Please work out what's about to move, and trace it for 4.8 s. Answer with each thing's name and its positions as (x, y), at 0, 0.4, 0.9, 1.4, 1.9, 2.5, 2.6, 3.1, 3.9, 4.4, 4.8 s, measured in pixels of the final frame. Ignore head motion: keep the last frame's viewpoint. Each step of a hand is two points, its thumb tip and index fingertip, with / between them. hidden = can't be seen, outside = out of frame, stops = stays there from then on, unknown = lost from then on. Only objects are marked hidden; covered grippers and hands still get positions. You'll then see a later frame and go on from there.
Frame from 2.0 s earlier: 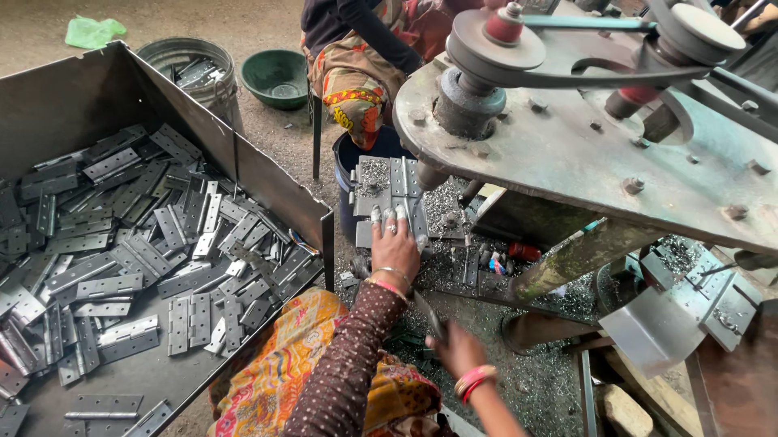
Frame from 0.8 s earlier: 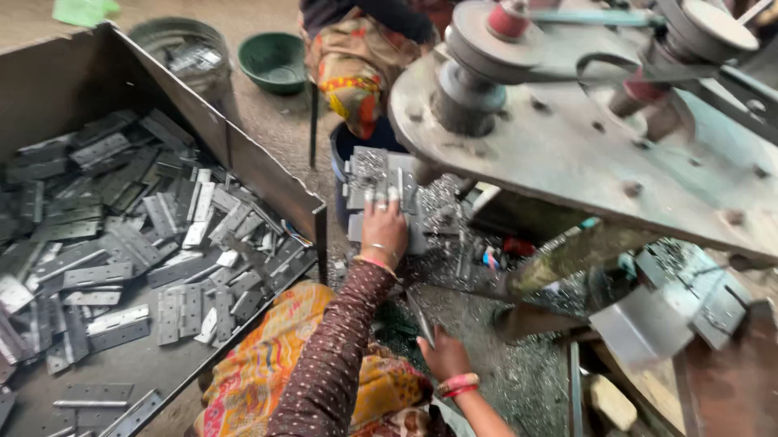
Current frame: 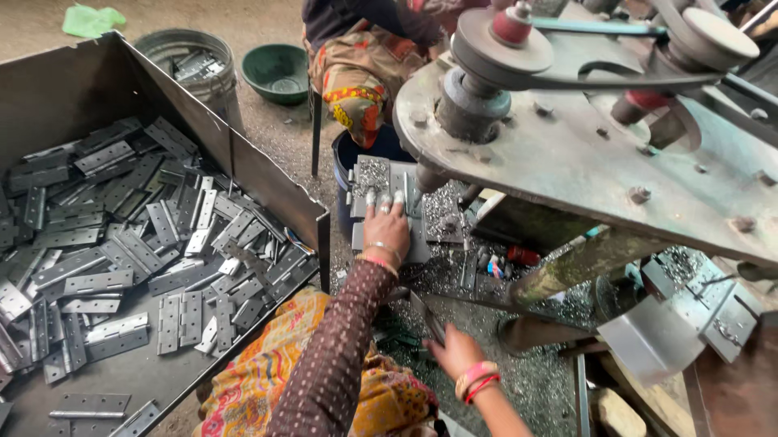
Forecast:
metal drill press lever handle: (430, 322) (424, 332) (434, 315) (434, 308) (427, 324) (424, 332) (426, 327) (425, 332) (443, 311) (458, 309) (459, 299)
steel hinge: (405, 188) (403, 187) (426, 262) (409, 223) (414, 217) (410, 208) (411, 202) (409, 195) (411, 182) (418, 179) (418, 179)
left hand: (402, 226)/(400, 228) (400, 220)/(399, 217) (418, 276)/(421, 264) (413, 243)/(391, 228) (412, 240)/(406, 223) (414, 231)/(408, 223) (408, 235)/(407, 226) (406, 237)/(404, 229) (414, 226)/(413, 218) (323, 258)/(322, 249) (206, 320)/(197, 314)
right hand: (429, 344)/(447, 340) (422, 353)/(434, 343) (448, 317)/(461, 303) (448, 316)/(460, 305) (424, 344)/(438, 344) (423, 346)/(437, 346) (421, 349)/(436, 348) (420, 352)/(435, 346) (441, 337)/(458, 333) (455, 328)/(472, 330) (457, 321)/(471, 321)

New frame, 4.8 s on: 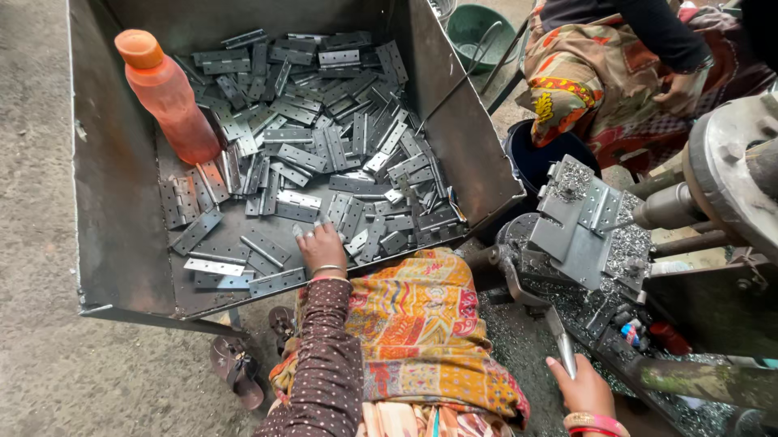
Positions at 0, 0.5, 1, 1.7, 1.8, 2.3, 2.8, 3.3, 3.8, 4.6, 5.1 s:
metal drill press lever handle: (562, 341) (563, 339) (545, 338) (543, 341) (542, 339) (523, 354) (518, 356) (524, 354) (521, 351) (549, 340) (551, 341)
steel hinge: (343, 216) (343, 216) (364, 214) (609, 272) (596, 257) (598, 249) (596, 241) (599, 223) (607, 214) (618, 292) (586, 253)
left hand: (331, 233)/(327, 225) (326, 232)/(323, 224) (368, 222)/(360, 209) (564, 301)/(562, 275) (557, 279)/(562, 258) (561, 268)/(559, 256) (567, 260)/(560, 253) (569, 247)/(562, 242) (570, 242)/(563, 238) (579, 300)/(584, 293) (566, 279)/(545, 249)
right hand: (550, 361)/(562, 369) (553, 358)/(566, 366) (536, 360)/(554, 365) (527, 360)/(552, 362) (529, 358)/(552, 361) (515, 367)/(525, 372) (511, 369)/(522, 375) (515, 370)/(526, 378) (513, 371)/(527, 376) (553, 351)/(574, 346) (551, 357)/(567, 353)

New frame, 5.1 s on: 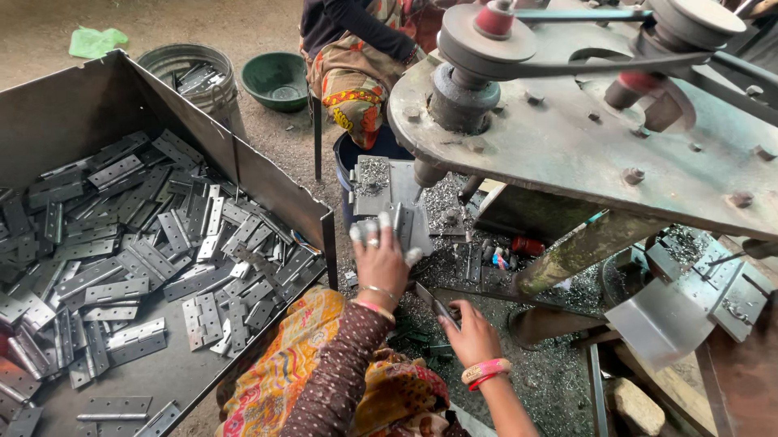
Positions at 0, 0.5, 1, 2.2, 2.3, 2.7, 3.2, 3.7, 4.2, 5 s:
metal drill press lever handle: (436, 306) (430, 331) (428, 333) (446, 318) (445, 309) (455, 301) (461, 297) (437, 304) (436, 321) (432, 323)
steel hinge: (399, 227) (408, 222) (406, 213) (400, 184) (400, 184) (400, 184) (400, 184) (400, 184) (400, 184) (402, 167)
steel hinge: (202, 320) (202, 320) (202, 320) (202, 320) (202, 320) (192, 320) (197, 344) (367, 249) (406, 228) (406, 206)
left hand: (414, 251)/(389, 236) (409, 240)/(405, 227) (411, 237)/(407, 230) (418, 236)/(416, 225) (380, 239)/(375, 224) (218, 333)/(205, 284) (196, 349)/(199, 323) (400, 270)/(400, 253) (409, 252)/(406, 238) (411, 233)/(407, 225)
right hand: (442, 320)/(454, 307) (429, 345)/(441, 342) (430, 353)/(443, 353) (442, 338)/(458, 337) (443, 333)/(453, 330) (455, 322)/(468, 325) (457, 319)/(476, 322) (437, 326)/(458, 324) (436, 344)/(453, 342) (430, 348)/(443, 349)

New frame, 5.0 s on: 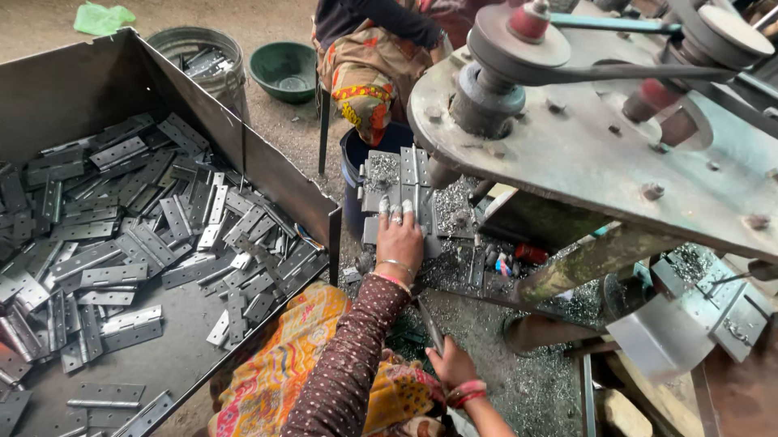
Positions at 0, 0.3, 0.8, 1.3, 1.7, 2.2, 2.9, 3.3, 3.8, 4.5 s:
metal drill press lever handle: (430, 325) (434, 329) (435, 329) (437, 319) (439, 321) (447, 312) (443, 318) (432, 336) (432, 331) (434, 325)
steel hinge: (416, 206) (416, 198) (418, 185) (419, 185) (420, 192) (445, 265) (430, 240) (423, 226) (421, 212) (418, 190)
left hand: (416, 234)/(413, 225) (417, 220)/(414, 212) (418, 221)/(415, 218) (414, 217)/(413, 213) (416, 227)/(413, 222) (442, 273)/(439, 266) (423, 270)/(412, 258) (423, 245)/(418, 230) (418, 235)/(419, 232) (421, 232)/(416, 231)
right hand: (427, 350)/(440, 352) (433, 348)/(446, 348) (436, 348)/(451, 350) (437, 345)/(454, 346) (440, 341)/(453, 342) (448, 318)/(461, 308) (443, 329)/(455, 318) (432, 348)/(444, 349) stops

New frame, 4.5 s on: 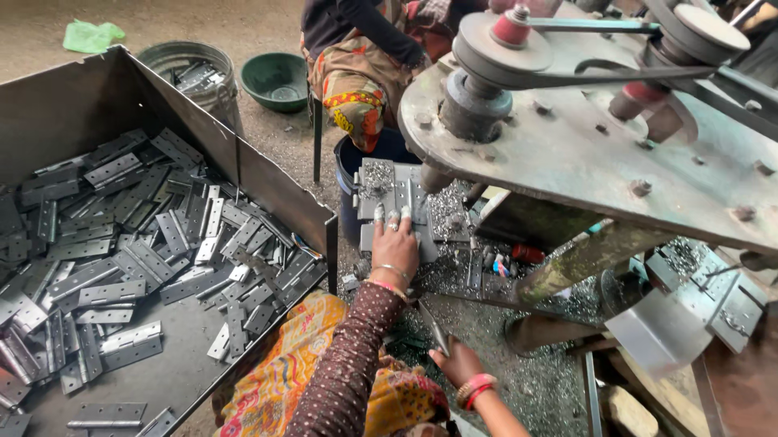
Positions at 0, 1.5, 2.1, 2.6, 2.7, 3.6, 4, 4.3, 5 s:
metal drill press lever handle: (434, 328) (478, 296) (441, 307) (441, 312) (440, 314) (435, 333) (434, 336) (441, 319) (432, 331)
steel hinge: (410, 194) (414, 191) (414, 191) (414, 191) (414, 191) (418, 181) (413, 175) (410, 170) hidden
steel hinge: (80, 359) (87, 383) (378, 238) (422, 232) (421, 229) (422, 225) (417, 217) (414, 208) (414, 192)
left hand: (416, 236)/(410, 235) (120, 361)/(116, 357) (396, 268)/(398, 251) (418, 255)/(411, 239) (421, 249)/(410, 234) (418, 252)/(410, 238) (415, 238)/(410, 230) (415, 236)/(412, 234) (413, 227)/(408, 226)
right hand: (431, 349)/(445, 345) (477, 304)/(491, 293) (445, 322)/(456, 313) (444, 328)/(457, 317) (444, 332)/(455, 322) (433, 354)/(444, 354) (434, 351)/(446, 348) (444, 343)/(459, 340) (433, 351)/(447, 346)

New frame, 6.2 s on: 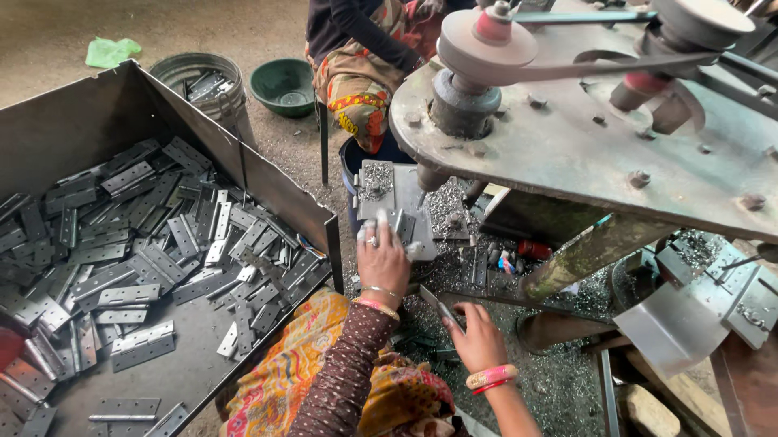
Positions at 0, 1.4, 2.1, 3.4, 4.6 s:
metal drill press lever handle: (441, 308) (438, 324) (438, 335) hidden (441, 318)
steel hinge: (401, 228) (407, 196) (412, 195) (407, 185) (407, 185)
steel hinge: hidden hidden hidden (146, 358) (411, 224)
left hand: (415, 250)/(393, 226) (411, 235)/(408, 231) (417, 236)/(416, 234) (171, 365)/(160, 360) (414, 253)/(409, 239)
right hand: (447, 320)/(458, 309) (439, 349)/(456, 348) (437, 353)/(451, 350) unknown

